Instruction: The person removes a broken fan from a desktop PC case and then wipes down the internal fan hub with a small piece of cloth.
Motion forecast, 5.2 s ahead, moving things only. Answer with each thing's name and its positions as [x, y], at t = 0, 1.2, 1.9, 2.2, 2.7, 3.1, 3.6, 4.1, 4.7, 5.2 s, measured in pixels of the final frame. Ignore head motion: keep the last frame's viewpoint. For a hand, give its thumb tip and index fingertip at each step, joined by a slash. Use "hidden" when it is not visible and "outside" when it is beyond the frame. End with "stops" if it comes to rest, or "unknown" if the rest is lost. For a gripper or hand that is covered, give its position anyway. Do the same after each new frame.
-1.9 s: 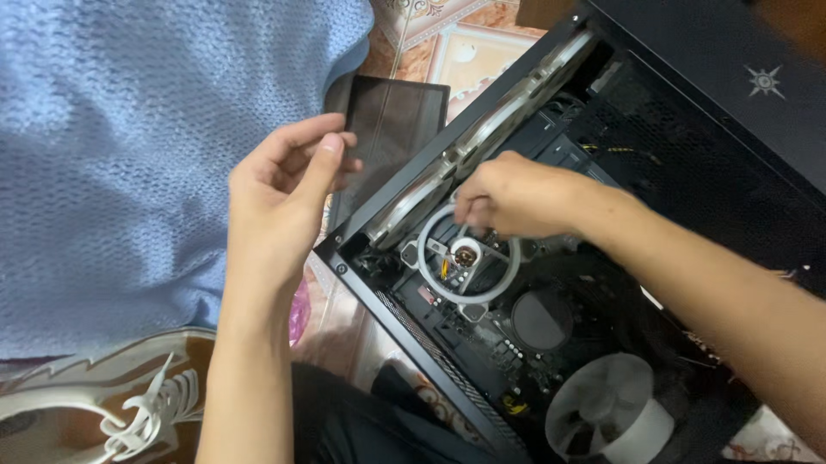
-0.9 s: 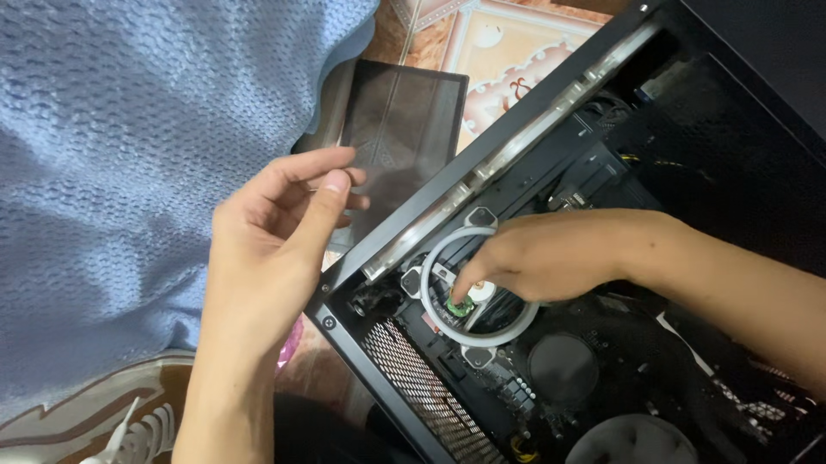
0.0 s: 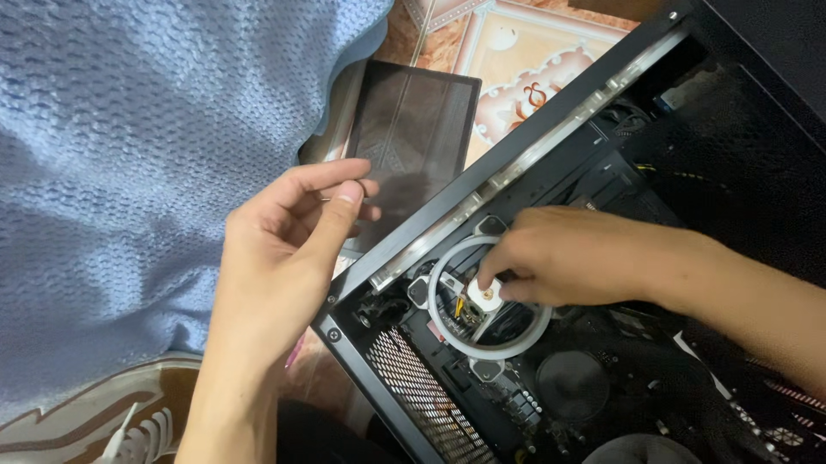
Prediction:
small fan motor coil with green circuit board: [470, 312] [472, 310] [474, 311] [477, 309] [476, 308] [476, 309] [474, 311] [470, 314] [479, 297] [477, 298]
left hand: [355, 192]/[368, 172] [369, 199]/[379, 177] [373, 201]/[384, 181] [377, 201]/[387, 180] [378, 202]/[389, 182] [377, 201]/[389, 185] [377, 203]/[388, 187] [372, 204]/[383, 183] [367, 200]/[373, 176] [366, 196]/[376, 169]
right hand: [511, 299]/[486, 294] [486, 301]/[492, 301] [490, 290]/[495, 300] [491, 283]/[497, 298] [491, 283]/[485, 300] [494, 309]/[491, 306] [495, 312]/[491, 302] [473, 367]/[531, 327] [499, 298]/[516, 312] [459, 279]/[466, 304]

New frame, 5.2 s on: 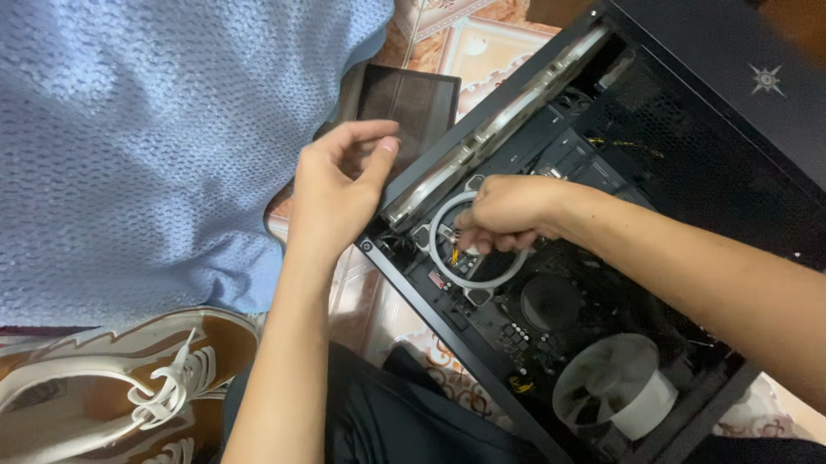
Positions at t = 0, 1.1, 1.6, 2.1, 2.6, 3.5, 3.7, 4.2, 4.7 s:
small fan motor coil with green circuit board: [471, 241] hidden hidden [453, 252] [455, 256] [459, 265] [457, 258] stops
left hand: [389, 145]/[396, 127] [421, 223]/[421, 223] [418, 261]/[412, 247] [433, 273]/[413, 264] [441, 282]/[429, 292] [419, 265]/[436, 237] [460, 309]/[462, 288] [420, 320]/[424, 326] [415, 320]/[418, 320]
right hand: [456, 225]/[462, 248] [487, 327]/[469, 275] [485, 324]/[467, 276] [468, 282]/[468, 271] [471, 253]/[473, 257] [461, 269]/[458, 267] [460, 266]/[458, 265] [457, 267]/[453, 265] [457, 268]/[451, 267]

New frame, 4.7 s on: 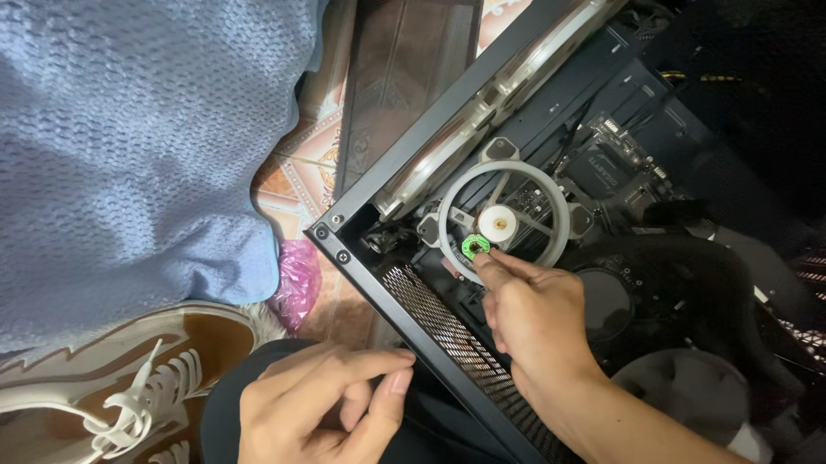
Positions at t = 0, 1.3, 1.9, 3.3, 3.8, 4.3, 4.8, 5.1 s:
small fan motor coil with green circuit board: [475, 246] [474, 242] [498, 232] [498, 226] [496, 223] [494, 230] [494, 228] [497, 223]
left hand: [406, 359]/[411, 359] [402, 360]/[409, 357] [375, 388]/[384, 382] [354, 419]/[362, 416] stops
right hand: [475, 259]/[470, 255] [480, 261]/[467, 264] [504, 235]/[494, 300] [528, 220]/[522, 216] [530, 236]/[512, 227] [526, 243]/[516, 233] [523, 238]/[513, 227] [528, 231]/[509, 219]

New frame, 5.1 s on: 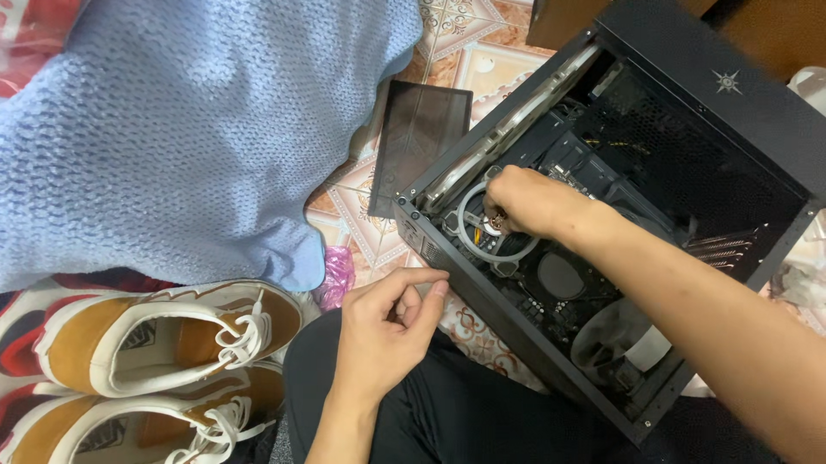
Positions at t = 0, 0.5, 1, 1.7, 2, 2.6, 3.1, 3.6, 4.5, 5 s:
small fan motor coil with green circuit board: [494, 222] [494, 222] [491, 224] [497, 225] [497, 225] [486, 227] [477, 229] [475, 232] [482, 222] [481, 222]
left hand: [441, 286]/[447, 282] [439, 286]/[445, 283] [441, 289]/[447, 285] [472, 265]/[477, 251] [568, 254]/[532, 263] [497, 237]/[483, 253] [489, 230]/[479, 252] [478, 232]/[470, 253] [494, 216]/[470, 236] [499, 222]/[473, 246]
right hand: [514, 229]/[501, 222] [507, 239]/[508, 219] [510, 238]/[508, 224] [546, 193]/[519, 204] [504, 216]/[511, 183] [500, 219]/[496, 183] [493, 221]/[491, 194] [494, 222]/[500, 201] [494, 218]/[482, 187] [802, 175]/[789, 149]

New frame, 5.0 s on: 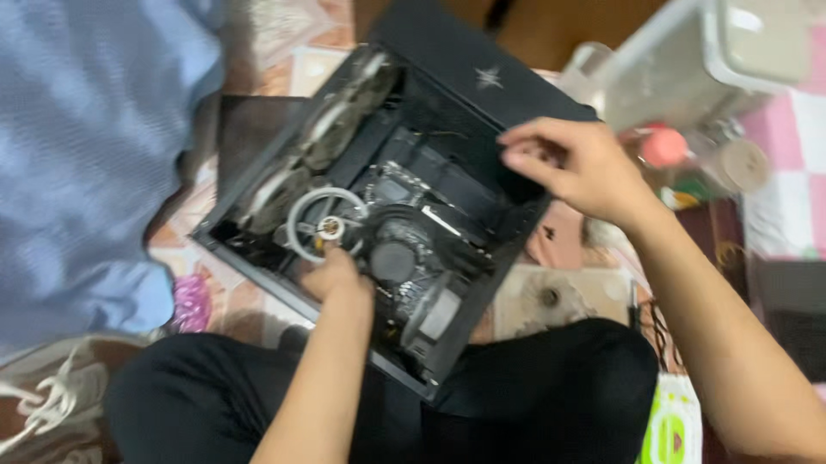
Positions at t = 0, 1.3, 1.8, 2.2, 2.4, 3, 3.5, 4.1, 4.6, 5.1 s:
translucent white fan blade rotor: [549, 298] [585, 294] [581, 271] [661, 293] [688, 306] [670, 377] [646, 387] [612, 361] [634, 378] [613, 372]
left hand: [329, 226]/[318, 249] [562, 312]/[534, 295] [570, 255]/[565, 255] [646, 284]/[647, 271] [670, 297]/[671, 285] [649, 378]/[651, 331] [626, 384]/[638, 363] [607, 374]/[590, 319] [630, 401]/[622, 346] [610, 397]/[607, 346]
right hand: [508, 162]/[500, 141] [587, 294]/[610, 273] [616, 279]/[629, 261] [636, 275]/[624, 273] [626, 276]/[614, 273] [611, 273]/[604, 277] [612, 274]/[603, 280] [688, 321]/[687, 322] [634, 388]/[638, 375] [612, 385]/[624, 386]

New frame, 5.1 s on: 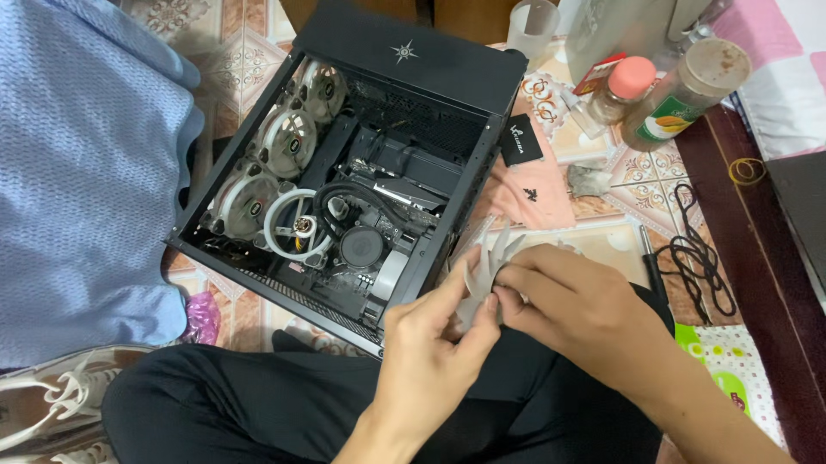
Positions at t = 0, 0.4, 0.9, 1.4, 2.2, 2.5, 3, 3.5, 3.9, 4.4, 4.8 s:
translucent white fan blade rotor: [489, 276] [484, 289] [474, 272] [471, 287] [453, 282] [449, 278] [450, 281] [446, 278] [443, 281] stops
left hand: [493, 303]/[481, 251] [487, 315]/[491, 261] [477, 295]/[458, 239] [469, 314]/[473, 257] [458, 310]/[445, 252] [450, 301]/[441, 247] [457, 305]/[440, 246] [449, 307]/[428, 245] [446, 313]/[422, 250] [446, 311]/[418, 248] [439, 310]/[411, 246]
right hand: [499, 294]/[505, 289] [510, 324]/[507, 308] [486, 281]/[489, 281] [490, 321]/[489, 306] [468, 294]/[473, 295] [470, 298]/[458, 283] [467, 292]/[474, 288] [462, 291]/[468, 272] [462, 294]/[467, 289] [458, 302]/[463, 286] [454, 300]/[458, 278]

